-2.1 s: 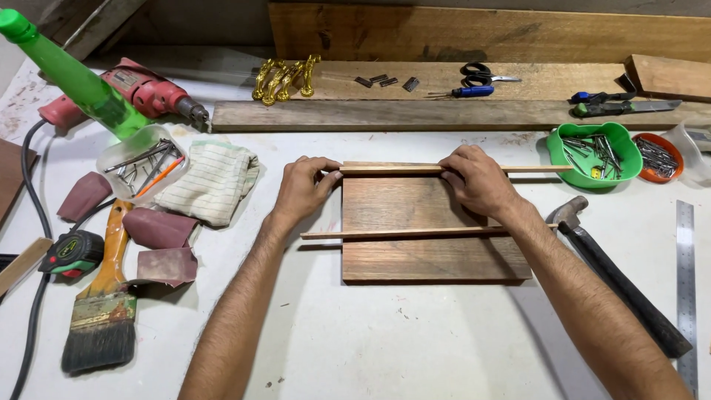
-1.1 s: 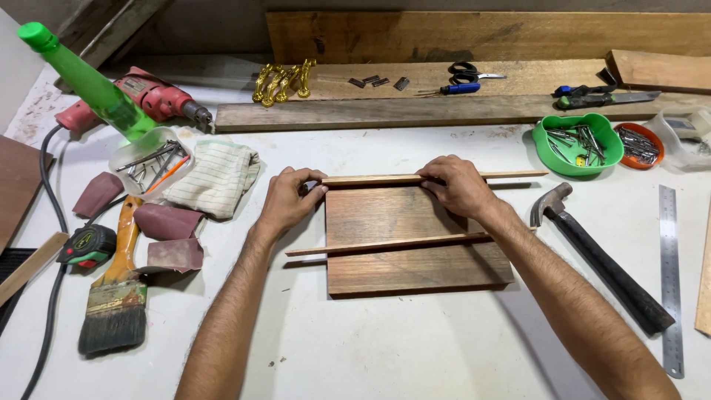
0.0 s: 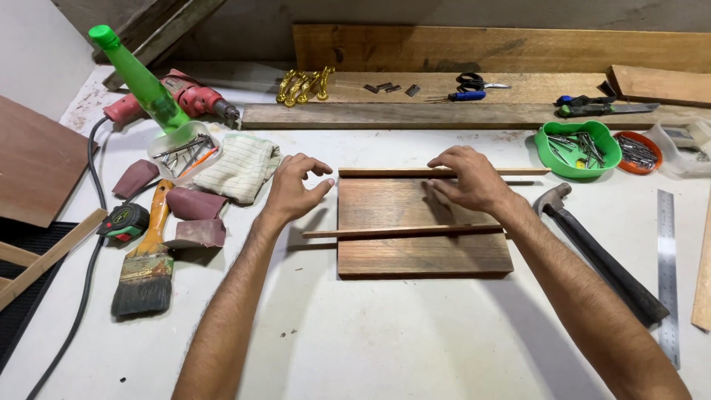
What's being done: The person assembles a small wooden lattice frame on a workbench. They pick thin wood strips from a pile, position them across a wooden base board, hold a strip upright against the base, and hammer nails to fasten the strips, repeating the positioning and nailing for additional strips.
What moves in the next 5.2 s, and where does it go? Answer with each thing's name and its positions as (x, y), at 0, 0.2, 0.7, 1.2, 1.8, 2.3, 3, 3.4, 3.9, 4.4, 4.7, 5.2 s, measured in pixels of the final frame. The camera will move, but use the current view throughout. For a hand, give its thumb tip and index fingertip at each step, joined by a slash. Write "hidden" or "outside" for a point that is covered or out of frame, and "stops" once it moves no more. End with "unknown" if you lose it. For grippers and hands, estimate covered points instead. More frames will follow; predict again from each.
long thin wood strip: (420, 230) (420, 230) (420, 230) (420, 230) (420, 230) (420, 230) (426, 227) (446, 218) (454, 217) (455, 217) (451, 207) (451, 207)
claw hammer with black handle: (598, 256) (598, 256) (598, 256) (596, 226) (649, 281) stops
left hand: (331, 182)/(328, 175) (353, 202)/(347, 193) (465, 205)/(457, 194) (580, 205)/(564, 198) (632, 228)/(646, 221) (617, 187)/(638, 168) (349, 227)/(346, 195) (347, 219)/(340, 212) (360, 226)/(352, 218) (359, 227)/(350, 218) (372, 225)/(357, 193) (539, 157)/(528, 149)
right hand: (432, 184)/(431, 168) (426, 231)/(425, 206) (522, 206)/(524, 188) (595, 236)/(604, 214) (649, 247)/(670, 239) (623, 202)/(639, 185) (404, 243)/(398, 212) (417, 225)/(415, 216) (431, 226)/(429, 217) (434, 226)/(433, 218) (437, 226)/(435, 203) (611, 178)/(620, 164)

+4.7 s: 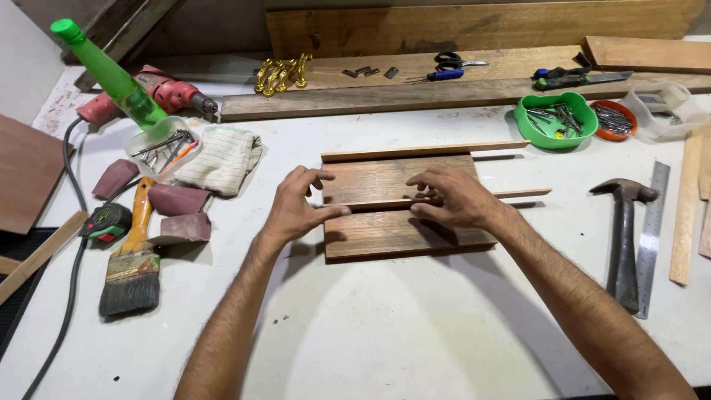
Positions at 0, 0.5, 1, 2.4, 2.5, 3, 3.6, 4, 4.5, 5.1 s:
medium tan wood strip: outside outside outside outside outside outside outside outside outside (710, 175)
left hand: (348, 212)/(331, 181) (507, 130)/(496, 123) (696, 194)/(686, 181) (686, 219)/(693, 198) (686, 220)/(690, 199) (684, 216)/(676, 191) (686, 219)/(675, 188) (690, 220)/(677, 187) (689, 227)/(676, 198) outside/(707, 221)
right hand: (414, 209)/(411, 186) (578, 146)/(586, 133) outside outside outside outside outside outside outside outside

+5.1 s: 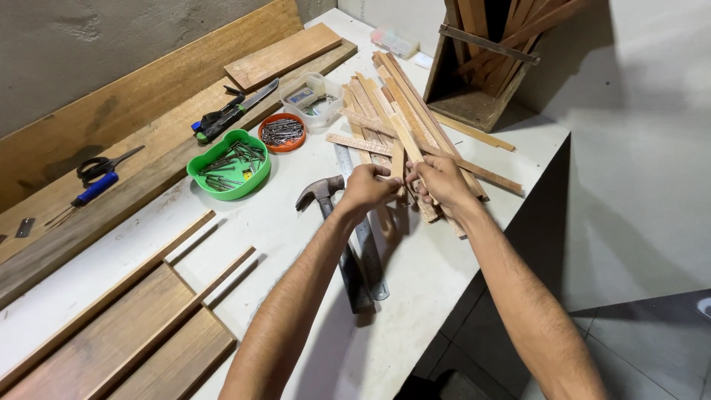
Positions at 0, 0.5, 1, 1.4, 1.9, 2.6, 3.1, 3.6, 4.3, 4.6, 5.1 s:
long thin wood strip: (98, 306) (98, 306) (98, 306) (98, 306) (98, 306) (98, 306) (111, 290) (117, 289) (117, 287) (122, 285) (106, 283)
short flat wood strip with holes: (398, 161) (373, 164) (359, 167) (247, 215) outside outside outside outside outside outside outside
short pale wood strip: (408, 142) (421, 147) (417, 122) (406, 145) stops
left hand: (399, 181)/(395, 181) (376, 187)/(374, 189) (336, 173)/(336, 190) (232, 187)/(238, 205) outside outside outside outside outside outside outside
right hand: (417, 169)/(408, 167) (425, 156)/(419, 150) (389, 158)/(396, 129) (288, 203)/(280, 190) (23, 377)/(37, 366) outside outside outside outside outside (19, 375)/(45, 366)

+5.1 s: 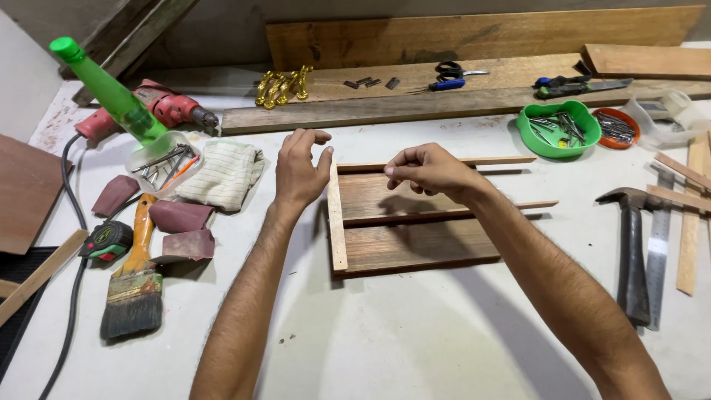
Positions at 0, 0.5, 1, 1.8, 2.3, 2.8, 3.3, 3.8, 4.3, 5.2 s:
claw hammer with black handle: (631, 253) (631, 253) (631, 253) (631, 253) (631, 253) (631, 253) (631, 253) (610, 257) (663, 238) (418, 161)
small nail: hidden hidden hidden hidden hidden (657, 110) (708, 144) (653, 161) (626, 120) (295, 127)
left hand: (329, 149)/(327, 140) (490, 134)/(486, 121) (616, 137)/(614, 125) (613, 114)/(606, 106) (621, 109)/(623, 101) (660, 113)/(657, 102) (710, 136)/(706, 131) (663, 153)/(652, 153) (627, 120)/(619, 113) (295, 128)/(293, 127)
right hand: (388, 172)/(392, 178) (540, 183)/(534, 179) (660, 177)/(655, 177) (607, 132)/(628, 130) (621, 120)/(634, 119) (667, 106)/(663, 107) outside/(704, 152) (600, 230)/(651, 203) (660, 193)/(665, 169) (377, 138)/(386, 133)

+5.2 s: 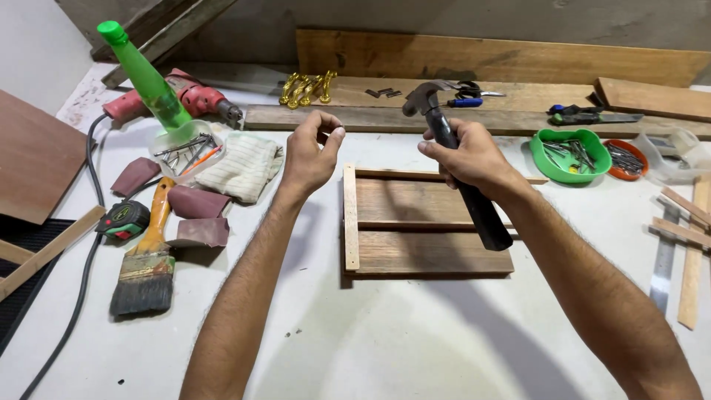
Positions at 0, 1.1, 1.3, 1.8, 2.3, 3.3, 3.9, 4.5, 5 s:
claw hammer with black handle: (461, 172) (400, 128) stops
short flat wood strip with holes: (351, 218) (351, 218) (351, 218) (351, 218) (340, 213) stops
small nail: (340, 129) (314, 142) (309, 143) hidden hidden hidden hidden hidden hidden
left hand: (340, 129)/(338, 128) (314, 142)/(314, 143) (309, 144)/(309, 145) (329, 163)/(331, 154) (332, 168)/(332, 163) stops
right hand: (420, 147)/(427, 144) (381, 147)/(383, 133) (368, 141)/(371, 133) (355, 171)/(356, 163) (355, 170)/(355, 165) (347, 167)/(341, 157) (341, 166)/(341, 160) (339, 166)/(345, 164) (344, 160)/(346, 163)

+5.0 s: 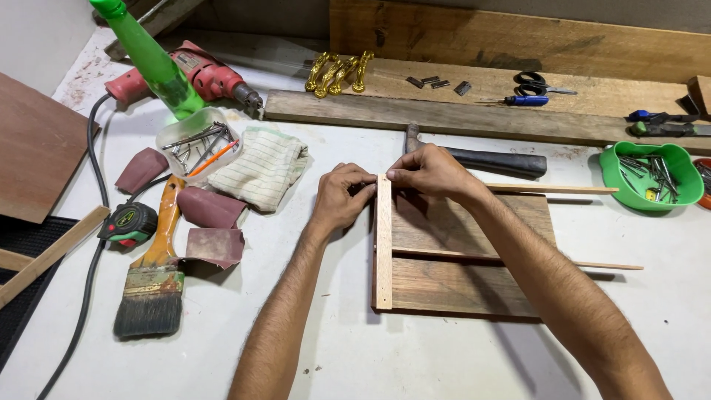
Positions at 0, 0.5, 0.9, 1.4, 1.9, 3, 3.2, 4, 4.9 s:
claw hammer with black handle: (475, 159) (475, 159) (475, 159) (474, 155) (487, 134) (468, 163) (463, 165) (458, 190) (461, 172)
left hand: (376, 187)/(377, 181) (376, 187)/(377, 181) (364, 175)/(369, 170) (369, 159)/(371, 155) (377, 168)/(379, 163) (382, 174)/(383, 172) stops
right hand: (391, 176)/(392, 178) (390, 177)/(392, 178) (389, 174)/(391, 174) (455, 167)/(452, 146) (452, 143)/(464, 130) (449, 156)/(457, 174) (445, 162)/(449, 175) (436, 190)/(442, 195) (440, 172)/(448, 178)

